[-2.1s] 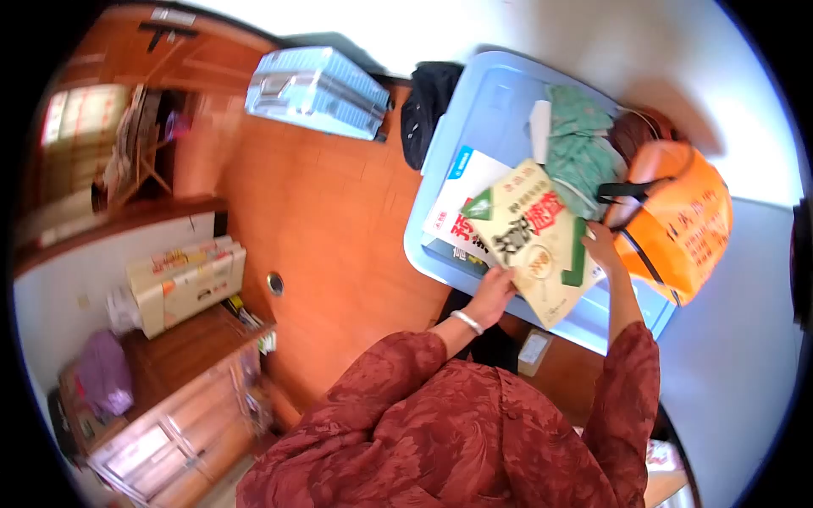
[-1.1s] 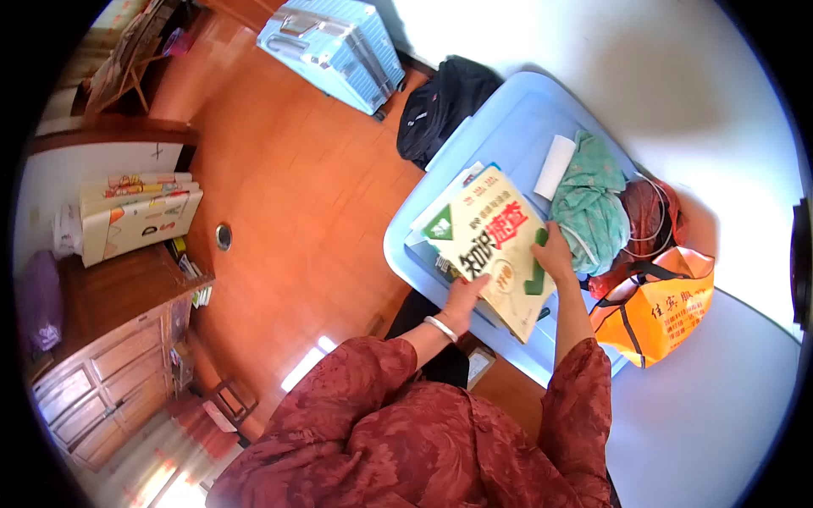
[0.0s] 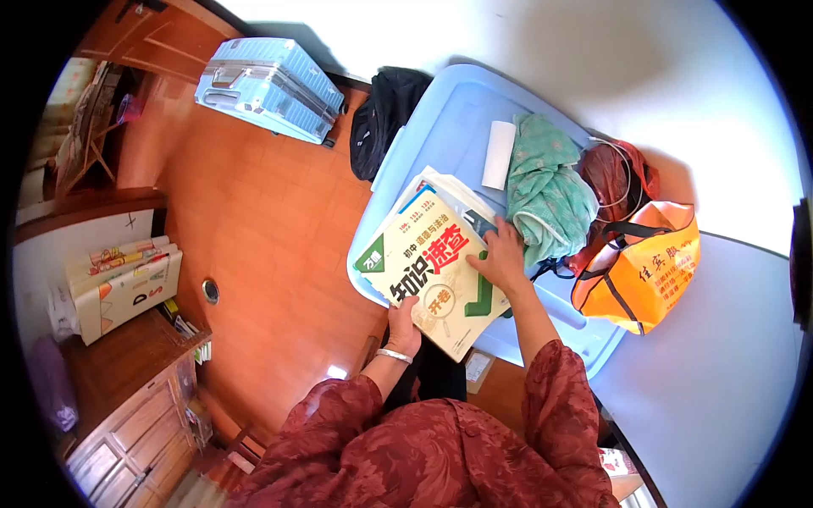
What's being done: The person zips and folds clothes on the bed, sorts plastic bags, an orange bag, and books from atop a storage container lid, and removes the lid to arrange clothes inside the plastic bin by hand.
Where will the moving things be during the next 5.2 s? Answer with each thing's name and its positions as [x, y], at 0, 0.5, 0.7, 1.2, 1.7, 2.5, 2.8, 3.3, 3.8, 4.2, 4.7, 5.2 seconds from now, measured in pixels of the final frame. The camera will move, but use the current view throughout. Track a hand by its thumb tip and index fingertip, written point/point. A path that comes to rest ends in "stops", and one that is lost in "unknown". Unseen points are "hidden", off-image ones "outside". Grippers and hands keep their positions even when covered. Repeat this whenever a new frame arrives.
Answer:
stack of books with cream cover: [432, 268] [451, 267] [469, 282] [505, 308] [545, 345] outside outside hidden hidden hidden hidden hidden
orange tote bag: [642, 267] [642, 267] [642, 267] [642, 267] [642, 267] [642, 267] [642, 267] [642, 267] [642, 267] [616, 225] [624, 239] [632, 228]
left hand: [418, 295]/[415, 283] [389, 286]/[392, 273] [331, 291]/[339, 274] [355, 273]/[382, 236] [502, 283]/[502, 271] outside unknown
right hand: [474, 256]/[489, 238] [470, 280]/[487, 267] [436, 305]/[454, 282] [514, 271]/[491, 251] [552, 378]/[534, 348] outside [331, 506]/[327, 497] [446, 502]/[460, 502] [618, 326]/[602, 318] [577, 294]/[574, 288] [588, 339]/[584, 334] [639, 267]/[649, 260]

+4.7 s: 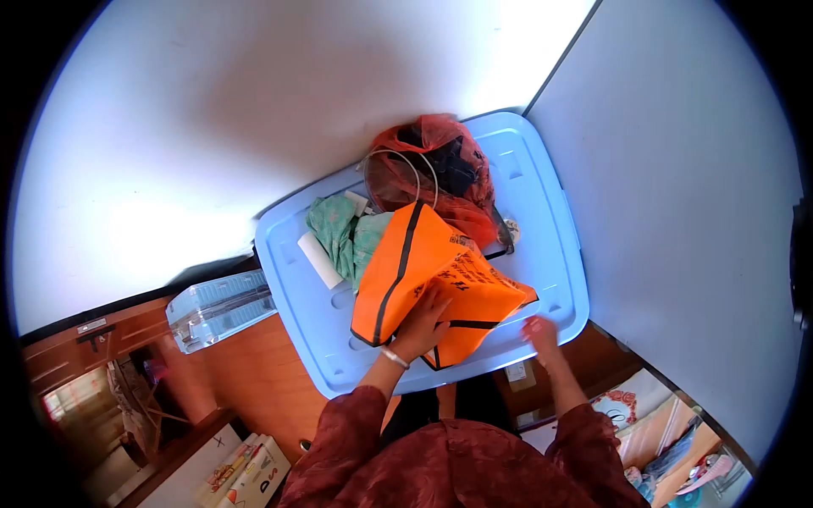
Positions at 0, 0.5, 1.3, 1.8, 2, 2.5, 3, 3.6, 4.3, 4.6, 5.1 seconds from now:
light blue plastic bin lid: [426, 257] [426, 257] [417, 263] [422, 264] [419, 264] [413, 269] [404, 261] [419, 230] [422, 193] [426, 176] [425, 137]
left hand: [447, 328]/[450, 301] [382, 387]/[389, 381] [298, 329]/[295, 330] [290, 327]/[294, 331] [282, 327]/[287, 333] [269, 315]/[282, 321] [256, 296]/[265, 299] [241, 200]/[237, 197] [363, 88]/[366, 98] [417, 84]/[416, 96] [435, 90]/[428, 96]
right hand: [528, 324]/[526, 321] [522, 242]/[531, 225] [557, 230]/[574, 213] [562, 227]/[578, 220] [560, 230]/[575, 222] [559, 236]/[574, 230] [555, 259]/[567, 253] [532, 276]/[547, 280] [448, 313]/[457, 334] [422, 314]/[424, 336] [418, 322]/[420, 334]

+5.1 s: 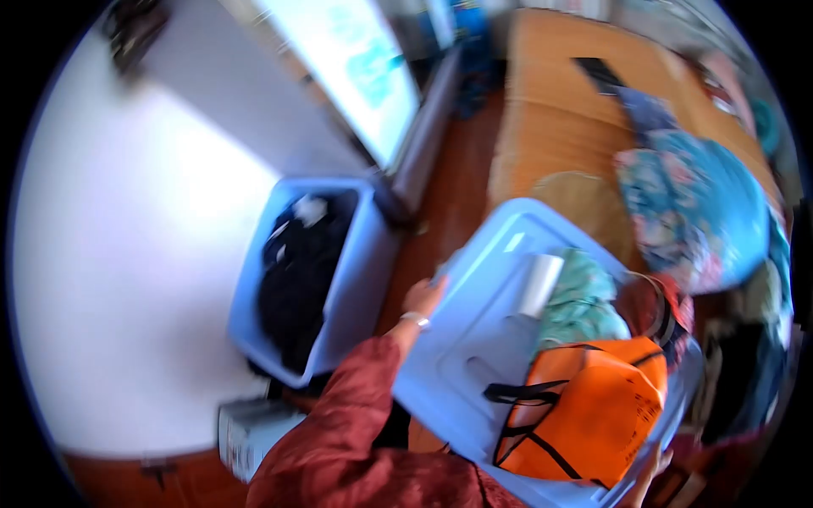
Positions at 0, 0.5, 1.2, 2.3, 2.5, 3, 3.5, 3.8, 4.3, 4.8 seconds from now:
light blue plastic bin lid: [546, 356] [529, 362] [383, 245] stops
folded black garment: [292, 305] [292, 305] [292, 305] [299, 325] [303, 319] [272, 311] [280, 311] [292, 312] [270, 315] [283, 314]
left hand: [441, 275]/[429, 287] [423, 294]/[412, 288] [297, 430]/[314, 441] [272, 349]/[261, 357] [276, 343]/[270, 352] [245, 326]/[252, 325] [247, 338]/[255, 336] [236, 333]/[251, 332] [219, 322]/[232, 322] [250, 341]/[261, 342]
right hand: [657, 441]/[662, 442] [639, 392]/[645, 392] [466, 395]/[473, 392] [316, 311]/[322, 316] [294, 305]/[300, 306] [240, 307]/[237, 300] [263, 265]/[264, 252] [283, 295]/[302, 286] [274, 294]/[272, 306] [281, 311]/[288, 299]

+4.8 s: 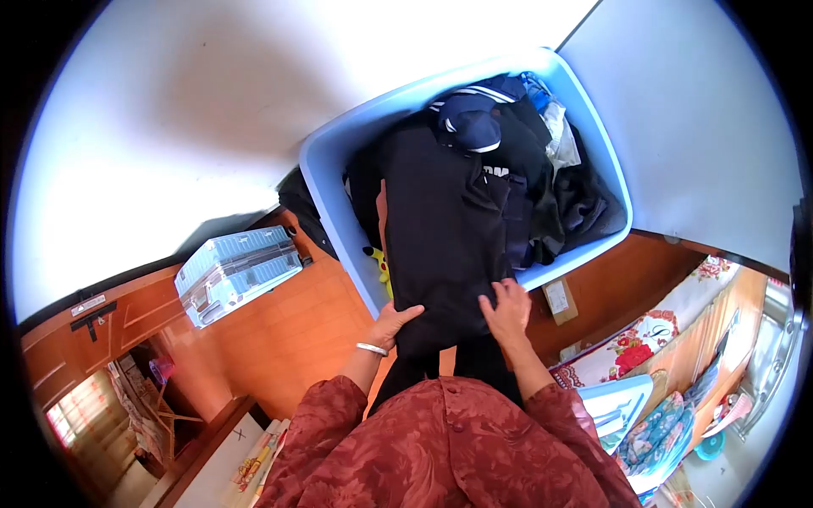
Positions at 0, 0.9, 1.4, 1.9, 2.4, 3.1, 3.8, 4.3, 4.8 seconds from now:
folded black garment: [442, 241] [438, 248] [388, 133] [416, 234] [490, 160] [576, 204] [571, 216] [418, 141] [403, 208]
brown garment with white lettering: [382, 216] [382, 216] [382, 216] [382, 216] [382, 216] [421, 225] [411, 246] [411, 246] hidden
left hand: [422, 307]/[419, 294] [420, 320]/[426, 294] [276, 215]/[258, 158] [380, 318]/[380, 307] [392, 265]/[405, 259] [385, 227]/[371, 225] [471, 254]/[492, 246] [263, 182]/[291, 169] [356, 278]/[365, 274]
right hand: [485, 299]/[499, 285] [508, 301]/[500, 300] [518, 128]/[506, 122] [466, 282]/[464, 268] [641, 193]/[628, 172] [634, 272]/[622, 260] [643, 260]/[625, 247] [547, 108]/[517, 104] [473, 270]/[483, 252]

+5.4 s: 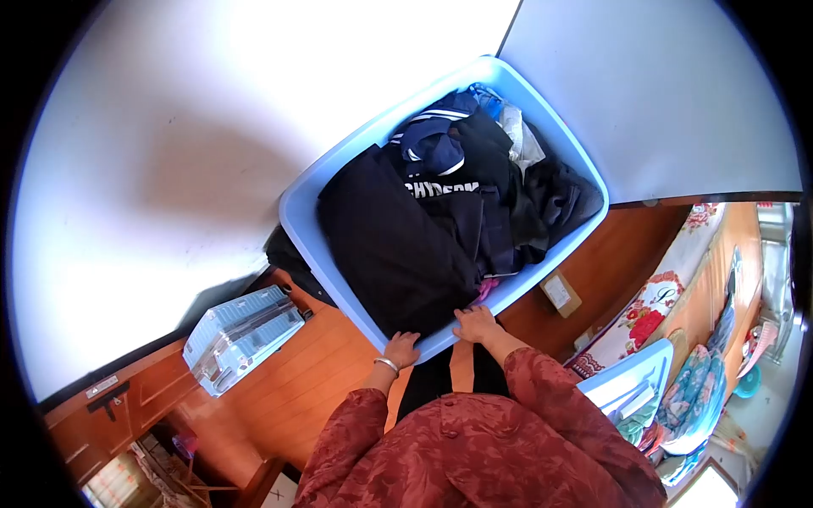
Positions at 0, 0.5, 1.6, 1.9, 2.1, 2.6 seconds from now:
left hand: [415, 347]/[417, 331] [458, 287]/[445, 254] [462, 291]/[443, 254] stops
right hand: [457, 332]/[458, 315] [497, 268]/[490, 249] [500, 157]/[501, 138] [557, 212]/[569, 182] [558, 208]/[569, 181] [552, 213]/[546, 203]

